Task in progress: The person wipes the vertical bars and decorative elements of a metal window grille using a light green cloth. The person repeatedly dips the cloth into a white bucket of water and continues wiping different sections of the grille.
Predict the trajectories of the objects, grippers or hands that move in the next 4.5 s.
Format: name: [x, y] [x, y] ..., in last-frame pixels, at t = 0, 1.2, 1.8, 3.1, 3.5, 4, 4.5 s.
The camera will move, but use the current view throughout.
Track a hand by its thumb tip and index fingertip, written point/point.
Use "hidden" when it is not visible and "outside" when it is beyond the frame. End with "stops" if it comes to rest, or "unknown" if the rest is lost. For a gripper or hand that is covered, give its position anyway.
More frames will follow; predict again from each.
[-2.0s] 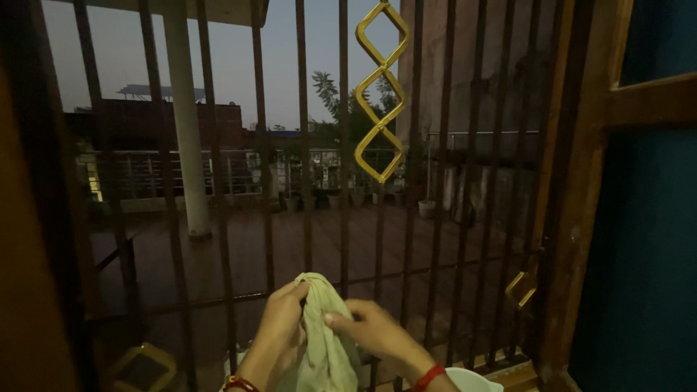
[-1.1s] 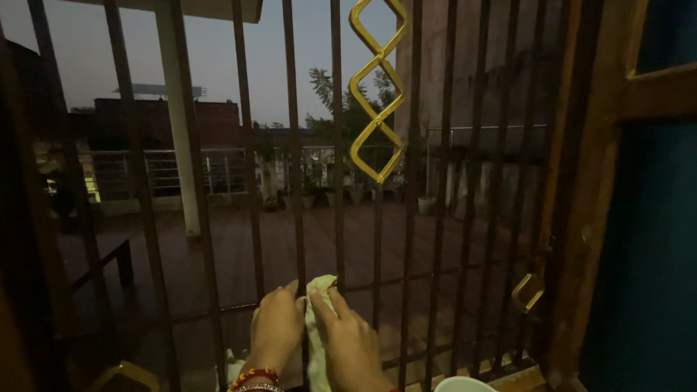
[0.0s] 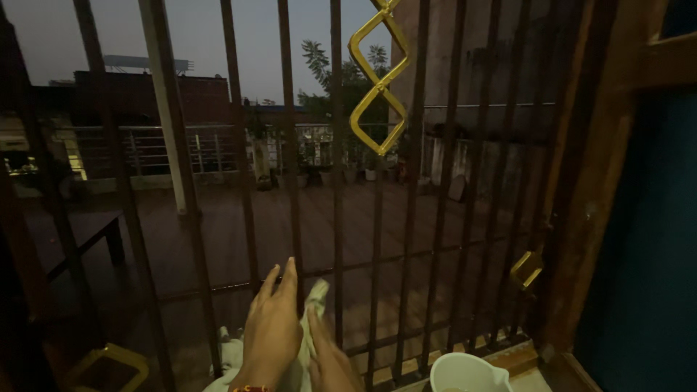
light green cloth: [310, 332] [336, 298] [339, 306] outside outside outside outside
off-white rag: [229, 362] [229, 362] [229, 362] [229, 362] [229, 362] outside outside
left hand: [280, 323]/[288, 259] [301, 310]/[297, 266] [293, 316]/[294, 269] [284, 347]/[295, 282] outside/[270, 386] outside outside
right hand: [306, 347]/[308, 297] [331, 299]/[334, 274] [334, 304]/[354, 289] outside/[327, 374] [306, 391]/[319, 344] outside/[301, 383] outside/[280, 371]

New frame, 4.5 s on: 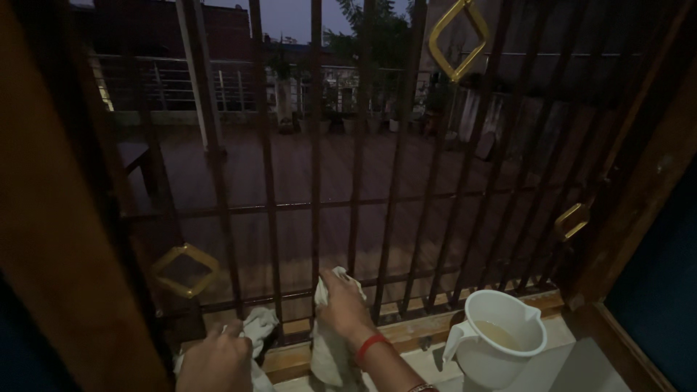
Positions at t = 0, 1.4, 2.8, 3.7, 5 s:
light green cloth: [330, 332] [270, 338] [236, 362] [214, 317] [231, 279]
left hand: [231, 369]/[236, 360] [242, 352]/[243, 336] [187, 348]/[206, 313] [186, 324]/[165, 299] [202, 231]/[190, 234]
right hand: [319, 307]/[322, 267] [272, 319]/[281, 282] [229, 361]/[202, 328] [203, 321]/[183, 275] [248, 229]/[258, 207]

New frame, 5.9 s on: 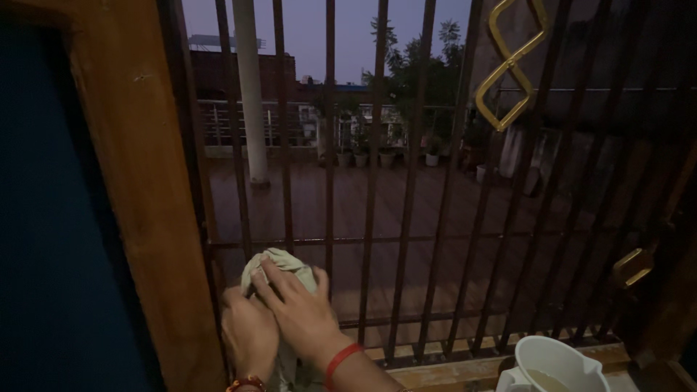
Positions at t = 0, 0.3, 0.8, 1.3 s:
light green cloth: [283, 299] [282, 313] [315, 305] [359, 294]
left hand: [254, 290]/[243, 295] [260, 289]/[256, 292] [294, 266]/[280, 243] [334, 255]/[308, 206]
right hand: [278, 311]/[255, 271] [281, 311]/[260, 283] [316, 270]/[303, 245] [352, 258]/[355, 203]

